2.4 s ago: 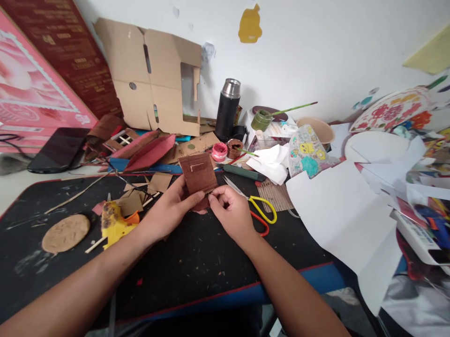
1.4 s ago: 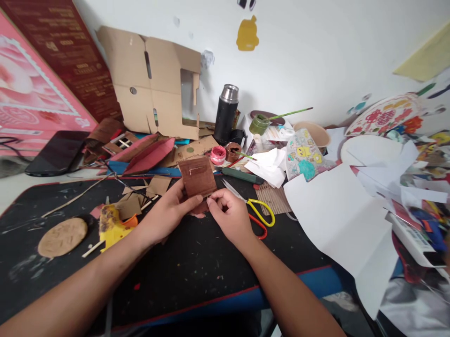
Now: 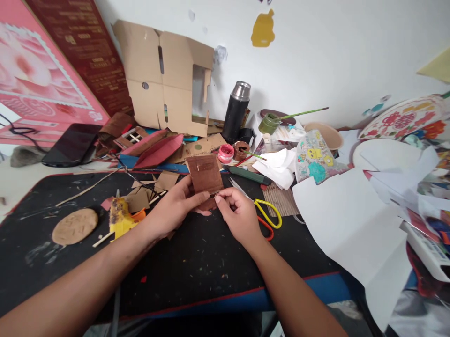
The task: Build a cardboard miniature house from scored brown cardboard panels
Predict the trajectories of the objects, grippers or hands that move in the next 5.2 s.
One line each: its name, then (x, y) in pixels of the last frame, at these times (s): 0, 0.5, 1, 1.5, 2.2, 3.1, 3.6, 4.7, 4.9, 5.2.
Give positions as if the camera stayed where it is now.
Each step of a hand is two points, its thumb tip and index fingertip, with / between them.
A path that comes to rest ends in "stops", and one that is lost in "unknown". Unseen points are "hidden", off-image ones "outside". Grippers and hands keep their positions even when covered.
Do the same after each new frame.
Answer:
small thin cardboard strip: (214, 194) (214, 194) (215, 194) (215, 193) (223, 191) (221, 194) (214, 198) (122, 200) (76, 199) (44, 202)
left hand: (216, 192)/(214, 178) (216, 193)/(214, 177) (217, 193)/(214, 178) (216, 191)/(214, 178) (208, 186)/(207, 177) (188, 183)/(191, 166) unknown
right hand: (217, 197)/(217, 200) (217, 197)/(217, 201) (218, 196)/(218, 200) (218, 197)/(218, 199) (223, 194)/(224, 197) (223, 193)/(225, 197) (216, 198)/(217, 203) (164, 226)/(164, 226) (146, 240)/(151, 221) (134, 245)/(138, 217)

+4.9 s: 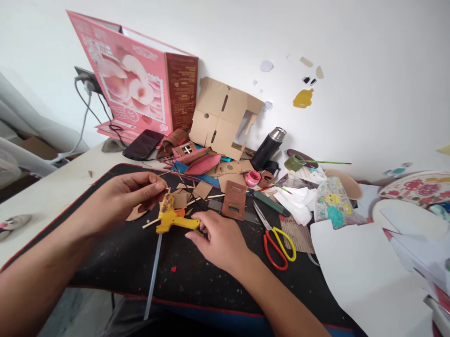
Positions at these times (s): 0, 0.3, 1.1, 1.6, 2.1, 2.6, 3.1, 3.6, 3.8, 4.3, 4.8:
yellow hot glue gun: (171, 218) (168, 217) (201, 193) (237, 181) (242, 195) stops
small thin cardboard strip: (167, 188) (149, 185) (151, 194) (197, 157) (210, 175) stops
left hand: (170, 184)/(163, 192) (153, 183)/(146, 188) (148, 192)/(149, 204) (200, 156)/(192, 166) (211, 172)/(204, 179) (209, 172)/(202, 180) stops
right hand: (187, 234)/(191, 219) (173, 236)/(179, 213) (207, 198)/(205, 202) (242, 185)/(226, 197) (233, 199)/(220, 200) (227, 200)/(215, 208) (229, 198)/(220, 218) stops

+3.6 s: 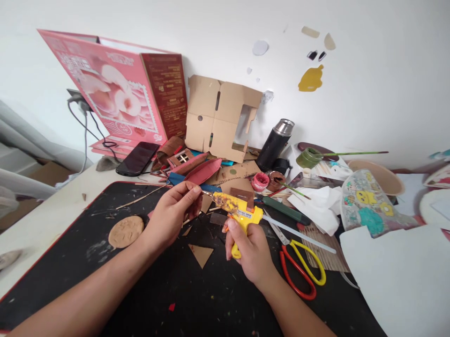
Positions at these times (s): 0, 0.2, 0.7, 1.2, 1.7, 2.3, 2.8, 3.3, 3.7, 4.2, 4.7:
yellow hot glue gun: (240, 213) (241, 213) (241, 213) (241, 213) (240, 213) (240, 214) (240, 214) (240, 214) (243, 210) (208, 228) (182, 215)
small thin cardboard strip: (205, 192) (205, 192) (205, 192) (205, 192) (205, 192) (205, 192) (205, 192) (205, 191) (204, 190) (121, 159) (119, 177)
left hand: (206, 187)/(198, 199) (205, 187)/(198, 199) (203, 187)/(198, 199) (204, 186)/(198, 199) (204, 186)/(198, 198) (203, 186)/(198, 198) (204, 186)/(197, 199) (203, 187)/(197, 197) (202, 185)/(196, 196) (124, 154)/(120, 165) (116, 173)/(118, 185)
right hand: (229, 217)/(226, 245) (229, 217)/(225, 245) (229, 217)/(224, 243) (229, 217)/(223, 242) (229, 217)/(223, 244) (228, 217)/(224, 247) (229, 217)/(226, 248) (228, 217)/(225, 249) (232, 213)/(221, 232) (191, 242)/(198, 241) (169, 226)/(178, 219)

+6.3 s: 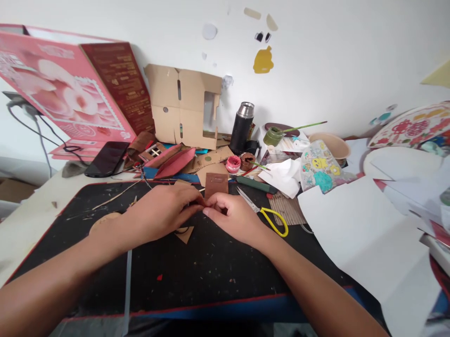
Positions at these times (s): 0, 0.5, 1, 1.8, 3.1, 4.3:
small thin cardboard strip: (204, 206) (203, 207) (207, 206) (222, 203) (215, 199) (215, 201)
left hand: (199, 205)/(201, 208) (202, 205)/(202, 207) (205, 201)/(205, 204) (209, 185)/(209, 166) (208, 191)/(207, 187) (209, 190)/(210, 185)
right hand: (204, 212)/(205, 214) (202, 211)/(203, 215) (206, 211)/(208, 214) (223, 204)/(225, 207) (221, 203)/(220, 205) (219, 207)/(219, 210)

